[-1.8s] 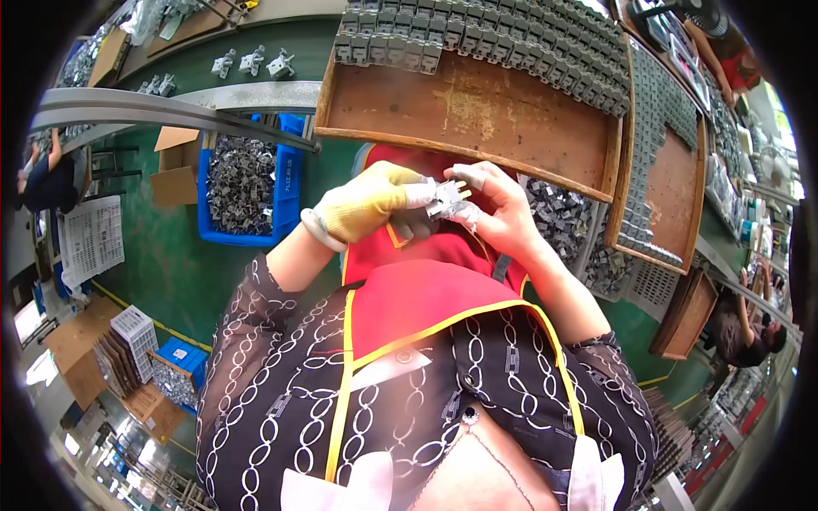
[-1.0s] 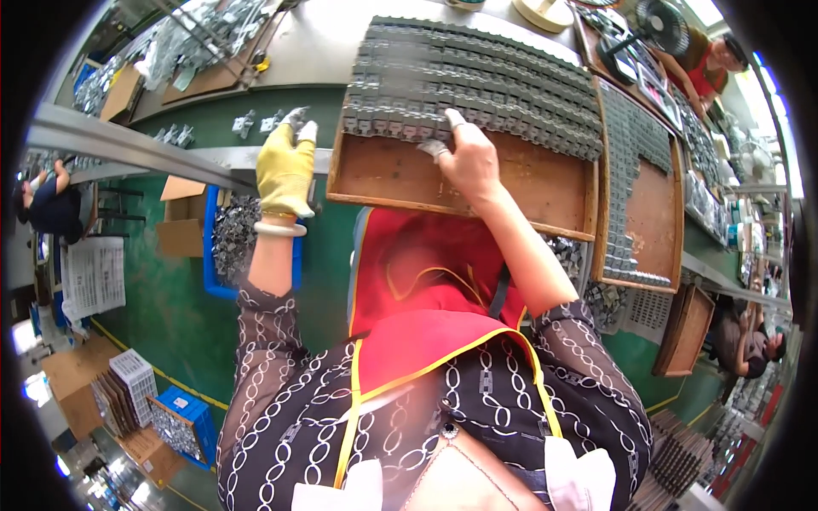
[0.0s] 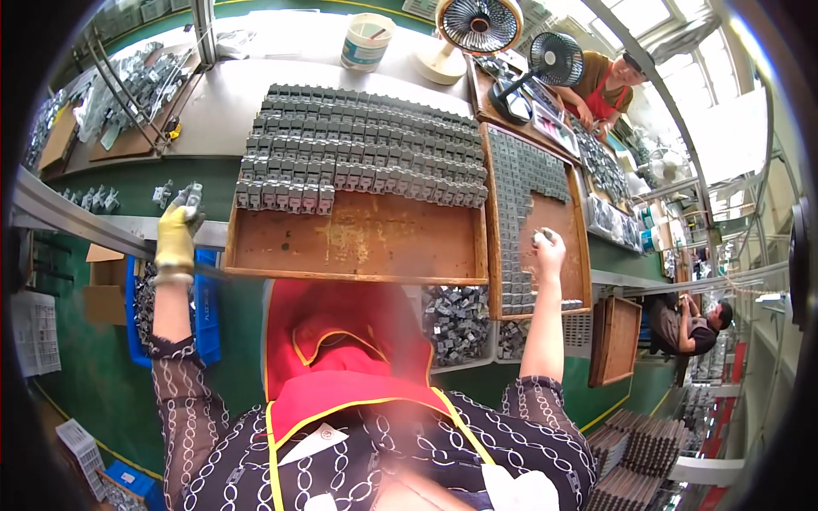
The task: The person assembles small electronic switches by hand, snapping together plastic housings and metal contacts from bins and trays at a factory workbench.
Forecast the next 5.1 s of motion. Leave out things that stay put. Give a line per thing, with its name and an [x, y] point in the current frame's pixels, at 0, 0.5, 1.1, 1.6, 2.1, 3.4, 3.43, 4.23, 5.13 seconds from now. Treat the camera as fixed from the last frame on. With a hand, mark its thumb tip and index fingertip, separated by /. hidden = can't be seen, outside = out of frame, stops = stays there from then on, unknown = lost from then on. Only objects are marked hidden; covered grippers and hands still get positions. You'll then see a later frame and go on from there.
grey switch body: [190, 199] [313, 269] [333, 301] [335, 313] [323, 285] [336, 203] stops
grey switch body: [179, 205] [179, 205] [179, 205] [179, 205] [179, 205] [200, 193] [196, 195] [337, 299] [339, 316]
small grey plastic cover: [543, 236] [367, 270] [351, 285] [348, 317] hidden hidden hidden hidden hidden
small grey plastic cover: hidden hidden hidden hidden hidden [526, 207] [527, 208] [354, 284] hidden
left hand: [191, 205]/[196, 191] [307, 252]/[320, 264] [327, 288]/[341, 297] [319, 310]/[334, 321] [335, 292]/[331, 276] [210, 197]/[205, 182] [205, 195]/[203, 182] [332, 287]/[347, 287] [328, 313]/[337, 319]
right hand: [536, 235]/[539, 227] [366, 279]/[370, 263] [363, 295]/[358, 282] [349, 323]/[338, 289] [346, 292]/[345, 255] [523, 205]/[525, 197] [527, 207]/[530, 199] [365, 296]/[360, 279] [348, 327]/[341, 291]

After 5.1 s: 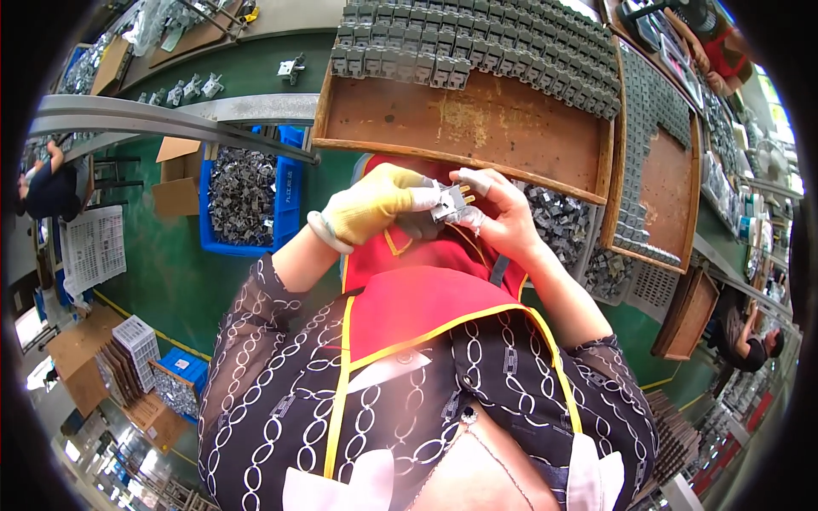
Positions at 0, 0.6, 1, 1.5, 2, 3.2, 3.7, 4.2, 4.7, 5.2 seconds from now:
grey switch body: [452, 203] [477, 81] stops
grey switch body: [293, 68] hidden hidden hidden [335, 53] [462, 212] [463, 197] [496, 85] [490, 83] [490, 83]
grey switch body: [212, 86] [212, 86] [212, 86] [212, 86] [212, 86] [212, 86] [212, 86] [212, 86] [212, 86] [255, 60]
small grey plastic cover: hidden hidden hidden [641, 133] [613, 139] [477, 204] hidden hidden hidden hidden
left hand: [439, 197]/[446, 206] [325, 58]/[322, 48] [311, 80]/[307, 56] [306, 73]/[308, 57] [301, 54]/[330, 44] [448, 188]/[452, 218] [450, 202]/[457, 198] [313, 62]/[306, 49] [264, 90]/[246, 74] [271, 77]/[261, 68]
right hand: [456, 218]/[455, 175] [482, 93]/[495, 70] [531, 99]/[551, 80] [635, 139]/[641, 134] [600, 137]/[610, 132] [481, 202]/[471, 181] [460, 219]/[459, 176] [496, 100]/[511, 74] [614, 103]/[628, 99] [647, 140]/[653, 136]

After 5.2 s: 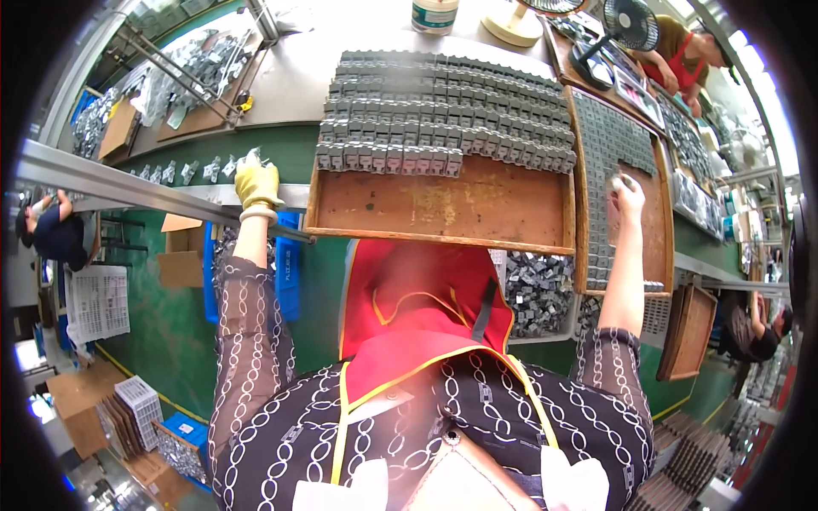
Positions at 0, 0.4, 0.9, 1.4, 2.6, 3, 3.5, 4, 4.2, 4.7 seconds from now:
grey switch body: [253, 157] [301, 167] [418, 259] [428, 278] [464, 162] stops
grey switch body: [231, 166] [231, 166] [231, 166] [231, 166] [231, 166] [242, 162] [310, 163] [426, 262] [436, 267] [437, 277]
small grey plastic cover: [617, 183] [556, 194] [436, 248] [441, 275] hidden hidden hidden hidden hidden hidden
small grey plastic cover: hidden hidden hidden hidden hidden [614, 165] [577, 185] [444, 250] [447, 254] hidden
left hand: [266, 163]/[257, 154] [284, 158]/[306, 148] [414, 244]/[430, 254] [410, 265]/[420, 288] [266, 176]/[249, 160] [265, 160]/[250, 146] [292, 157]/[311, 150] [419, 244]/[436, 252] [428, 256]/[436, 269] [421, 269]/[429, 288]
right hand: [611, 177]/[617, 171] [552, 194]/[557, 181] [448, 258]/[442, 243] [439, 282]/[431, 254] [551, 152]/[563, 138] [610, 159]/[618, 155] [578, 185]/[584, 171] [456, 262]/[451, 244] [457, 268]/[454, 255] [442, 286]/[438, 255]

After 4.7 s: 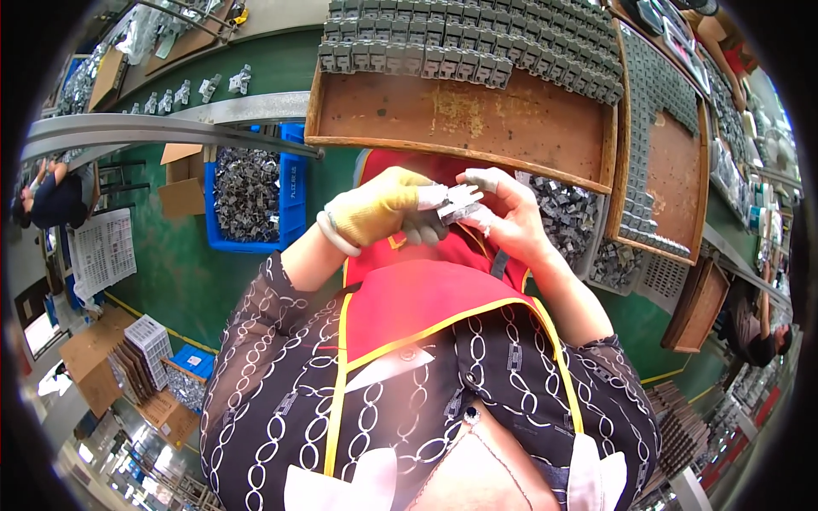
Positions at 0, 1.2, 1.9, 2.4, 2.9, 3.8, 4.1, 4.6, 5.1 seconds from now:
grey switch body: [459, 203] [514, 78] stops
grey switch body: [240, 80] [251, 72] [298, 64] [452, 182] [454, 191] [449, 208] [450, 212] [459, 193] [456, 176]
small grey plastic cover: hidden [659, 120] [646, 125] [469, 173] [467, 177] [460, 193] [464, 200] hidden hidden
left hand: [440, 191]/[447, 214] [265, 76]/[255, 63] [276, 62]/[294, 57] [446, 160]/[464, 182] [443, 178]/[452, 196] [436, 194]/[445, 216] [433, 197]/[442, 221] [442, 198]/[453, 187] [445, 185]/[469, 163]
right hand: [463, 213]/[460, 176] [654, 114]/[661, 113] [647, 125]/[649, 117] [473, 191]/[486, 170] [478, 193]/[474, 177] [471, 206]/[467, 186] [471, 213]/[466, 184] [464, 210]/[467, 163] [466, 194]/[486, 144]

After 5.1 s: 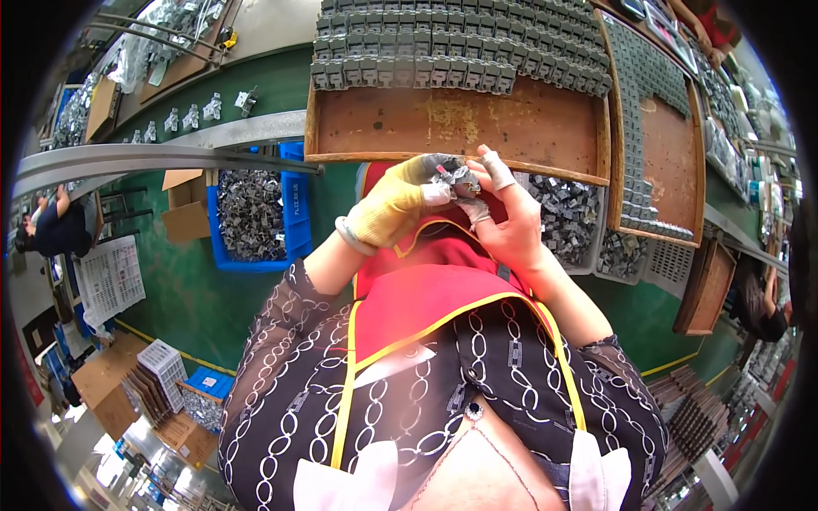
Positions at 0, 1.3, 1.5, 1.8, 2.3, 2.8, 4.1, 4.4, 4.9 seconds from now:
grey switch body: [458, 180] [521, 83] stops
grey switch body: [245, 101] [263, 88] [269, 88] [271, 92] [444, 182] [452, 215] [538, 88] stops
grey switch body: [212, 109] [212, 109] [212, 109] [212, 109] [212, 109] [212, 109] [212, 109] [267, 82] [268, 72]
small grey plastic cover: hidden hidden [644, 135] [637, 123] [461, 165] [469, 204] hidden hidden hidden
left hand: [448, 190]/[469, 166] [277, 97]/[267, 84] [276, 90]/[267, 83] [253, 82]/[275, 78] [436, 162]/[453, 175] [436, 197]/[447, 220] [265, 93]/[245, 76] [262, 96]/[261, 84] [254, 87]/[248, 75]
right hand: [469, 197]/[484, 147] [638, 130]/[649, 121] [635, 133]/[650, 123] [631, 126]/[636, 113] [477, 181]/[473, 162] [472, 217]/[463, 182] [565, 106]/[587, 84] [631, 167]/[636, 157] [635, 159]/[644, 151]

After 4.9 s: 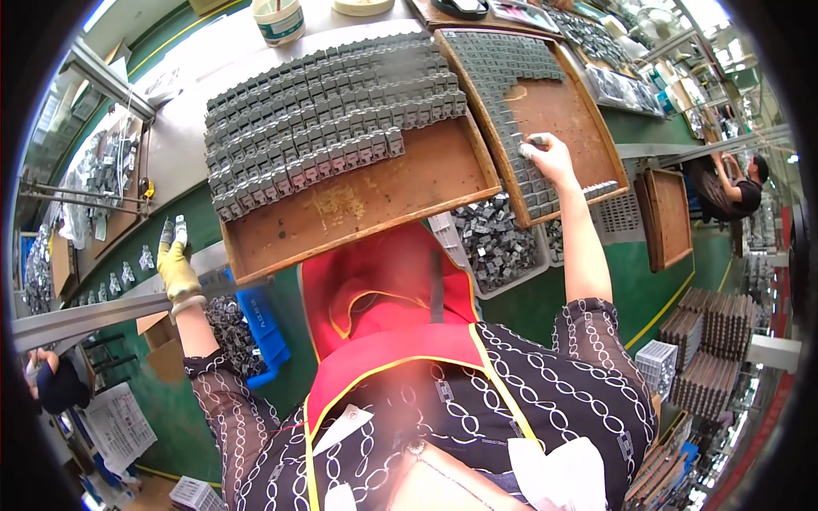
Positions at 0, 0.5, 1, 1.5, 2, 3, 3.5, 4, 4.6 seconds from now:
grey switch body: [174, 234] [282, 230] [352, 264] [364, 276] [361, 268] [401, 141] stops
grey switch body: [146, 259] [146, 259] [146, 259] [146, 259] [146, 259] [179, 241] [180, 231] [337, 266] [356, 278]
small grey plastic cover: [529, 143] [432, 174] [372, 243] [376, 260] hidden hidden hidden hidden hidden
small grey plastic cover: hidden hidden hidden hidden hidden hidden [553, 149] [363, 235] [376, 253]
left hand: [179, 233]/[171, 222] [270, 212]/[294, 207] [348, 254]/[367, 260] [348, 271]/[369, 284] [352, 267]/[368, 260] [192, 244]/[179, 231] [166, 238]/[175, 221] [334, 245]/[354, 246] [346, 269]/[369, 279]
right hand: [525, 150]/[531, 137] [433, 182]/[435, 163] [386, 251]/[377, 239] [390, 271]/[377, 248] [379, 276]/[357, 245] [535, 152]/[538, 141] [543, 152]/[544, 141] [380, 249]/[371, 231] [390, 257]/[383, 242]

